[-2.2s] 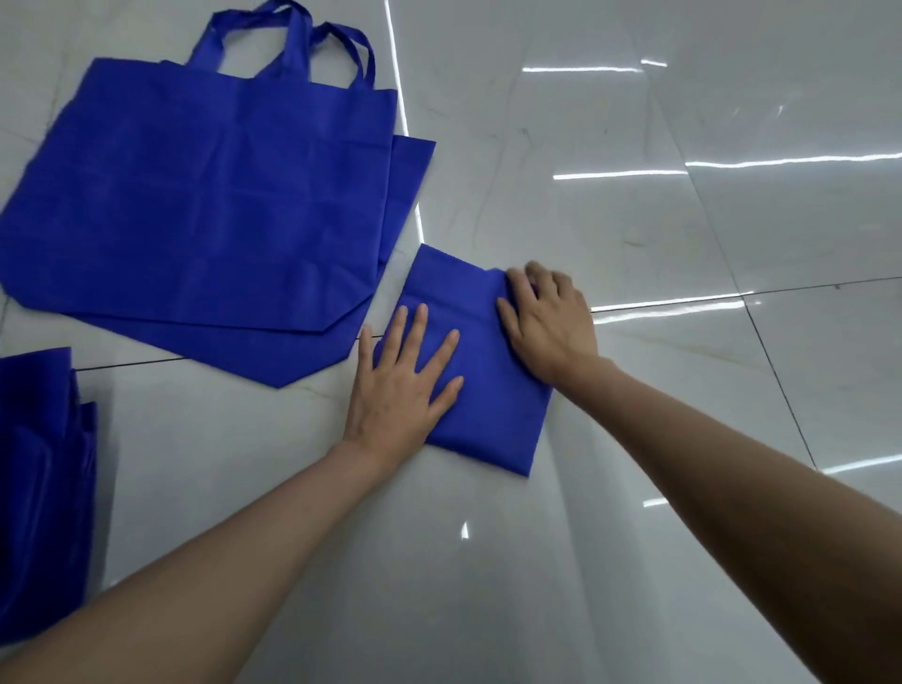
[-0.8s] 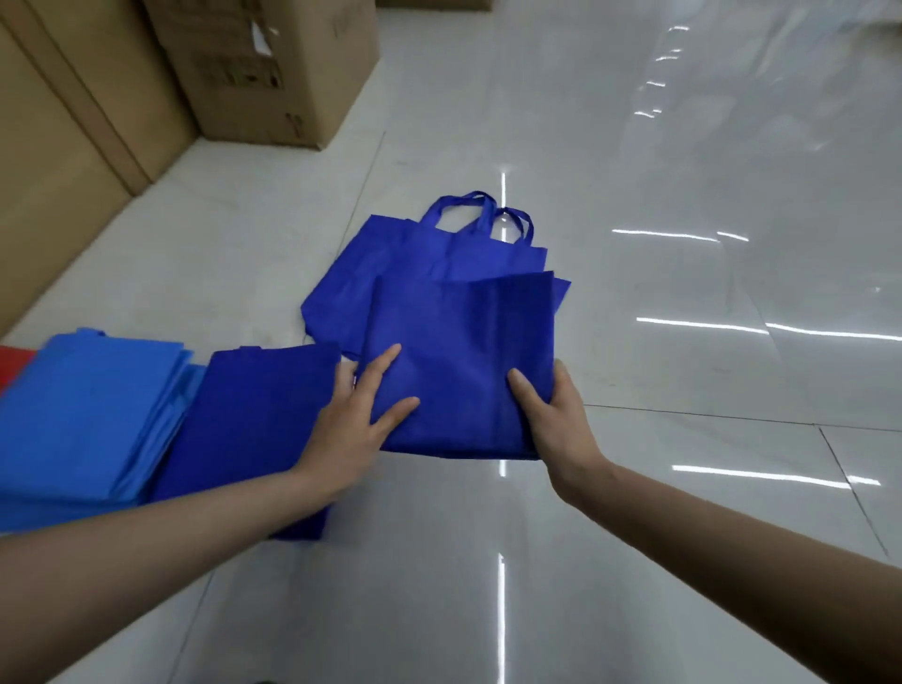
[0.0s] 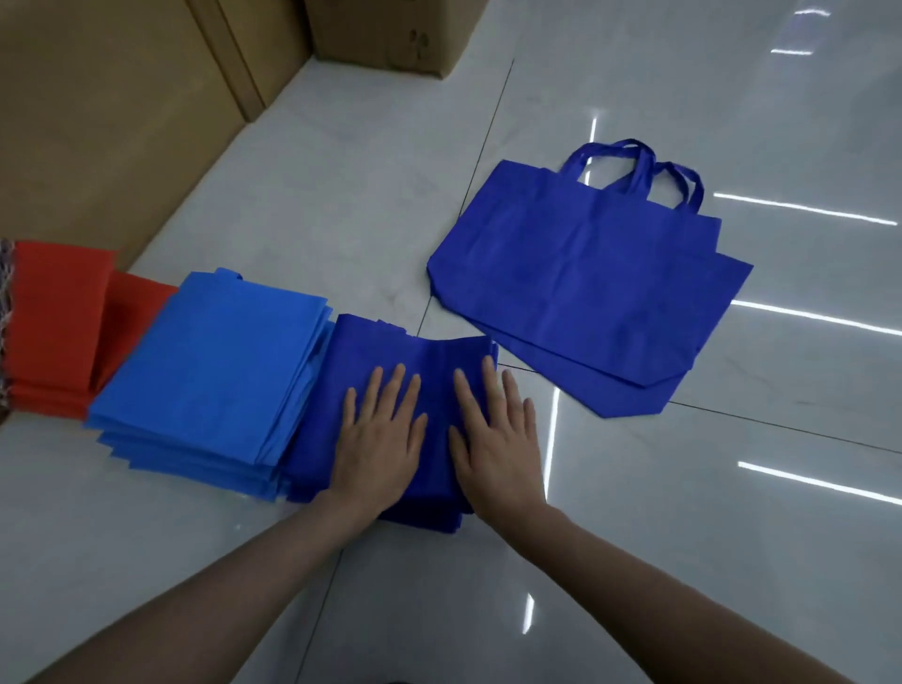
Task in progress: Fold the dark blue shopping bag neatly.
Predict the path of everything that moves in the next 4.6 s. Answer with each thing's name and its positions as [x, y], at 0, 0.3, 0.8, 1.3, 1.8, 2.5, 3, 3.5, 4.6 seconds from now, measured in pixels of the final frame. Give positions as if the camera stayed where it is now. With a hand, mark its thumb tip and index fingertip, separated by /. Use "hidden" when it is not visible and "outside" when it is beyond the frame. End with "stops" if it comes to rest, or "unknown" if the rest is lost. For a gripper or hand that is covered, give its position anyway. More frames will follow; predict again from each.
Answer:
dark blue shopping bag: [402, 420] [401, 424] [402, 423] [398, 385] stops
dark blue shopping bag: [581, 271] [581, 271] [581, 271] [581, 271] [577, 265] [702, 307] [872, 409] [844, 476] [768, 469]
left hand: [423, 413]/[408, 391] [433, 430]/[416, 393] [435, 427]/[416, 384] [534, 377]/[498, 328] [495, 411]/[478, 367] [565, 417]/[545, 312] [695, 376]/[717, 390] [667, 457]/[679, 435] [616, 430]/[586, 413]
right hand: [452, 419]/[465, 365] [451, 441]/[453, 393] [451, 435]/[453, 388] [564, 377]/[567, 345] [584, 389]/[584, 365] [817, 396]/[796, 375] outside outside outside

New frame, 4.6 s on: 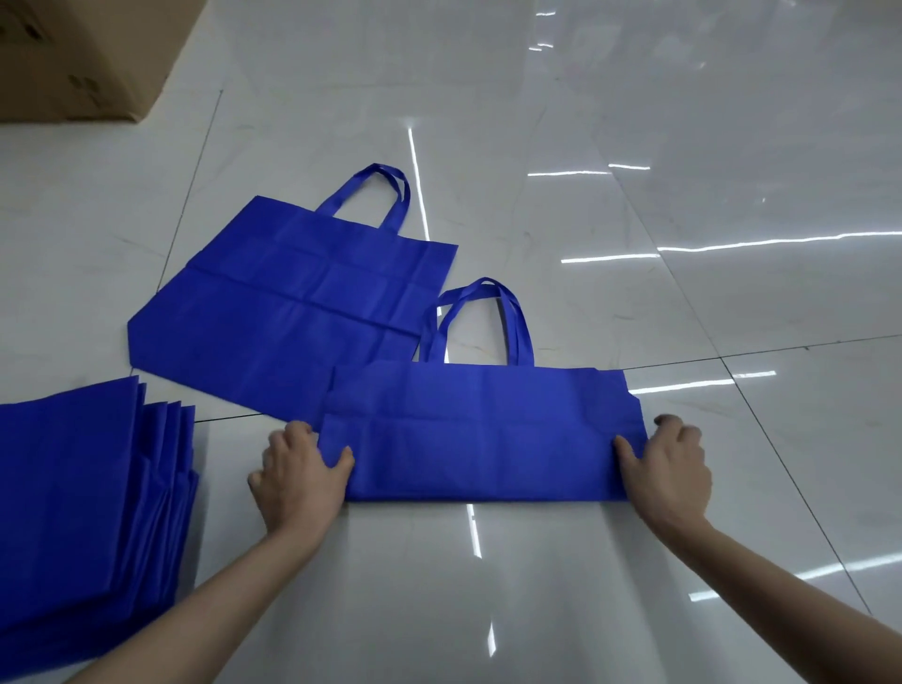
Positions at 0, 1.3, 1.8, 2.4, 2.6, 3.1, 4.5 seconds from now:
dark blue shopping bag: [479, 432] [481, 442] [477, 444] [495, 502] [495, 497] [497, 497] [516, 509]
left hand: [342, 447]/[310, 440] [371, 451]/[362, 416] [438, 408]/[416, 361] [417, 460]/[410, 436] [421, 463]/[405, 433] [420, 444]/[408, 420] [511, 548]/[488, 477]
right hand: [625, 437]/[657, 431] [558, 426]/[562, 385] [503, 353]/[532, 331] [510, 343]/[502, 308] [538, 443]/[515, 424] [557, 530]/[534, 489] [565, 526]/[530, 497]

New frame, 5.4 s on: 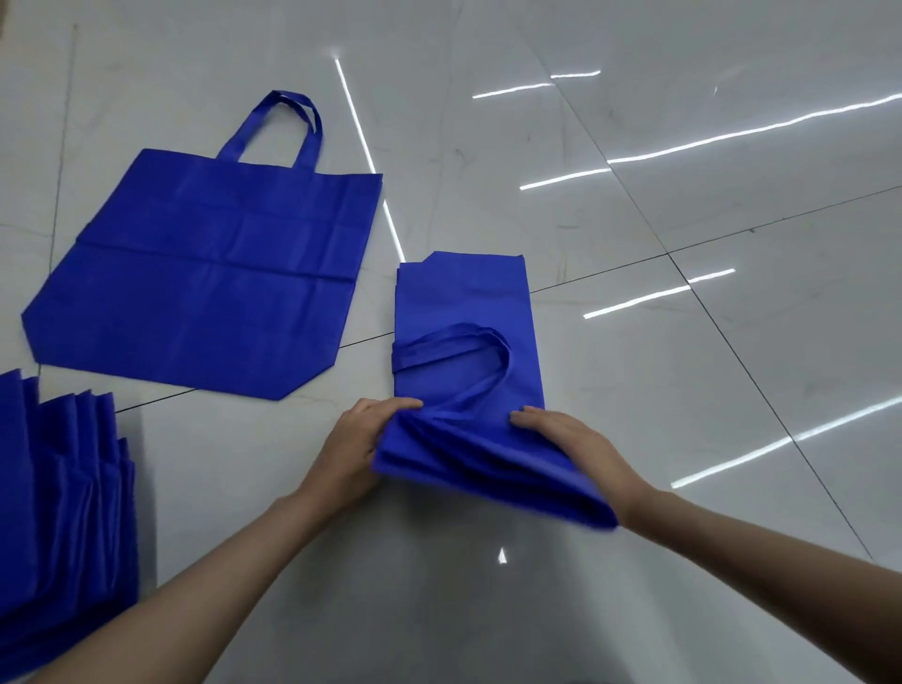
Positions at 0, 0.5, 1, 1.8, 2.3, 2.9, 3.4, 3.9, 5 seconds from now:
dark blue shopping bag: [472, 402] [463, 335] [465, 330] [465, 344] [459, 389] [463, 403] [462, 402] [459, 403] [53, 310]
left hand: [417, 424]/[425, 410] [403, 355]/[400, 406] [446, 356]/[434, 325] [473, 387]/[448, 347] [424, 416]/[418, 376] [467, 418]/[430, 385] [465, 423]/[424, 386] [455, 422]/[418, 384] outside
right hand: [533, 453]/[503, 416] [503, 360]/[499, 366] [505, 330]/[522, 333] [466, 313]/[460, 279] [510, 372]/[535, 351] [459, 382]/[436, 347] [520, 381]/[528, 335] [504, 420]/[500, 383] [188, 258]/[192, 234]

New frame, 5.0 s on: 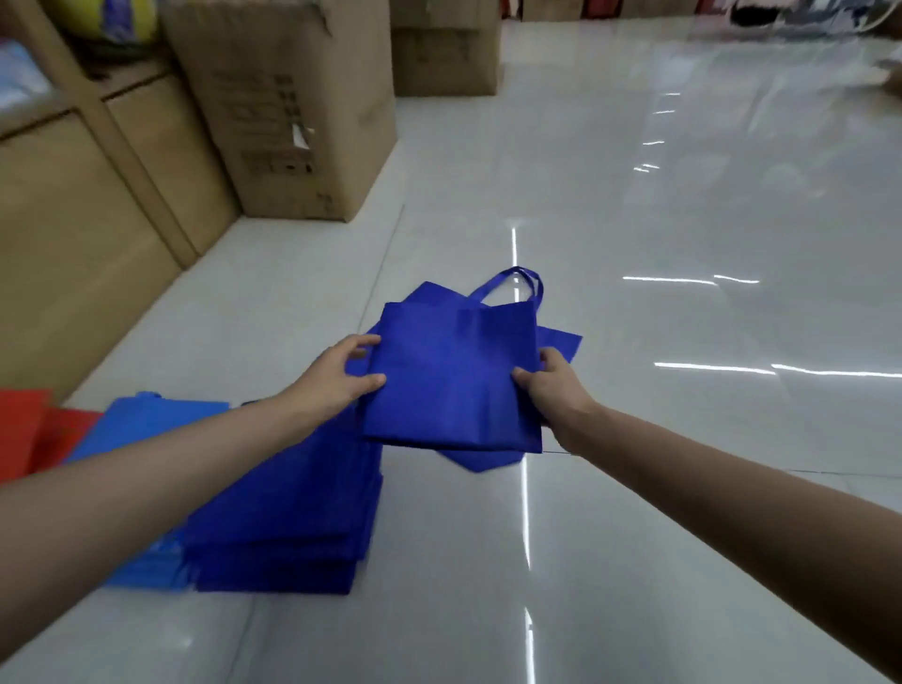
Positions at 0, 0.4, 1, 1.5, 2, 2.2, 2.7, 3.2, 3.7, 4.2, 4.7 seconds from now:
dark blue shopping bag: [454, 375] [307, 449] [306, 495] [306, 495] [304, 453] stops
dark blue shopping bag: [552, 346] [552, 346] [552, 346] [552, 346] [552, 346] [437, 361] [490, 375] [579, 417] [612, 454] stops
left hand: [385, 376]/[384, 340] [233, 452]/[240, 427] [293, 499]/[285, 476] [300, 500]/[289, 478] [374, 430]/[367, 407] [383, 461]/[368, 440] [387, 461]/[362, 420] [470, 460]/[477, 443] [492, 415]/[482, 421] [491, 432]/[463, 433] [560, 470]/[550, 450]
right hand: [514, 368]/[518, 355] [361, 426]/[362, 415] [311, 499]/[321, 468] [304, 489]/[316, 464] [433, 454]/[443, 425] [452, 463]/[454, 440] [556, 437]/[544, 426] [681, 477]/[673, 469] [756, 511]/[742, 512] [735, 494]/[740, 515] [637, 483]/[639, 447]

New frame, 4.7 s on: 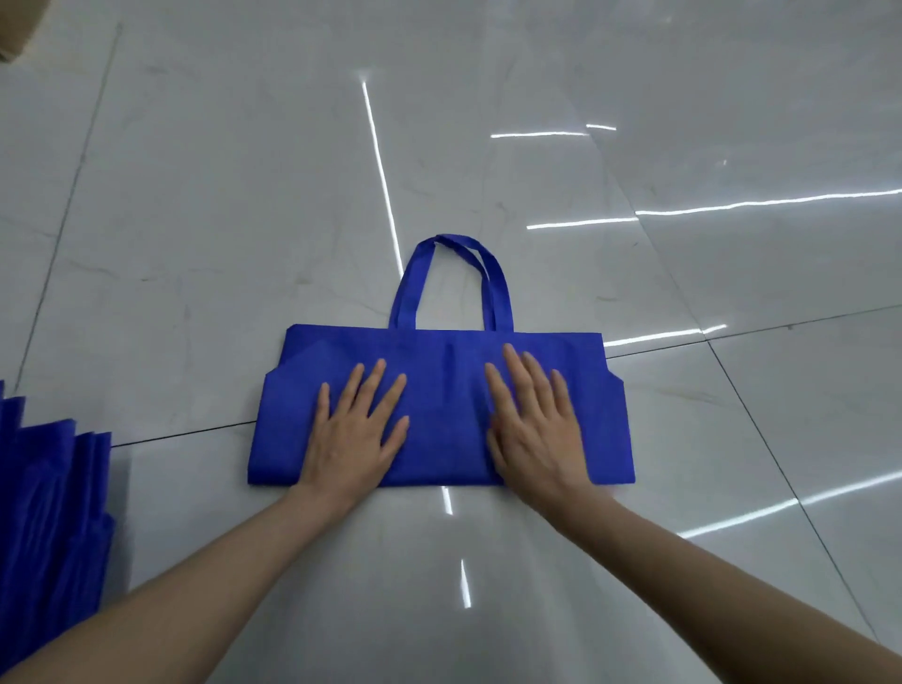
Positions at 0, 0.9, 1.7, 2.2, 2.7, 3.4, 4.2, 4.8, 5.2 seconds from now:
dark blue shopping bag: [444, 406] [442, 409] [471, 541] [453, 484] [440, 508] [450, 500] [474, 482] [476, 491] [480, 509]
left hand: [403, 418]/[393, 387] [387, 366]/[373, 329] [390, 472]/[379, 440] [373, 498]/[338, 463] [346, 465]/[350, 463] [447, 490]/[433, 435] [493, 447]/[461, 393] [493, 439]/[443, 400] [360, 501]/[429, 455]
right hand: [497, 418]/[497, 366] [502, 327]/[520, 311] [497, 337]/[486, 327] [533, 503]/[497, 476] [533, 547]/[499, 470] [465, 406]/[451, 366] [486, 356]/[471, 319] [537, 420]/[529, 377] [578, 597]/[510, 564]

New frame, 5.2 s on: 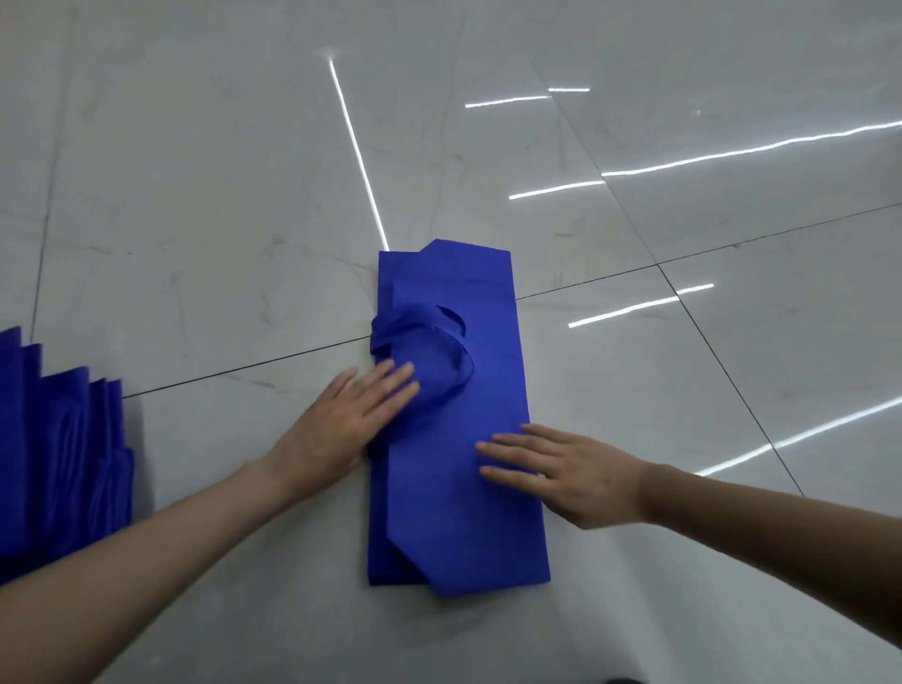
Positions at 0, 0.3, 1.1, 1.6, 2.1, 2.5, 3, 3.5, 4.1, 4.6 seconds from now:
dark blue shopping bag: [454, 416] [450, 413] [442, 360] [435, 315] [444, 325] [446, 334] [448, 338] [450, 343] [434, 354] [432, 368]
left hand: [349, 418]/[408, 378] [374, 504]/[420, 446] [390, 394]/[406, 403] [391, 350]/[389, 373] [438, 337]/[416, 292] [463, 335]/[443, 292] [481, 349]/[450, 295] [487, 362]/[464, 296] [443, 366]/[419, 344] [445, 374]/[421, 347]
right hand: [546, 482]/[484, 460] [553, 498]/[500, 460] [491, 404]/[489, 388] [514, 290]/[489, 314] [516, 333]/[512, 332] [512, 343]/[503, 370] [519, 388]/[525, 419] [485, 315]/[487, 281] [488, 363]/[512, 357] [442, 340]/[433, 304]

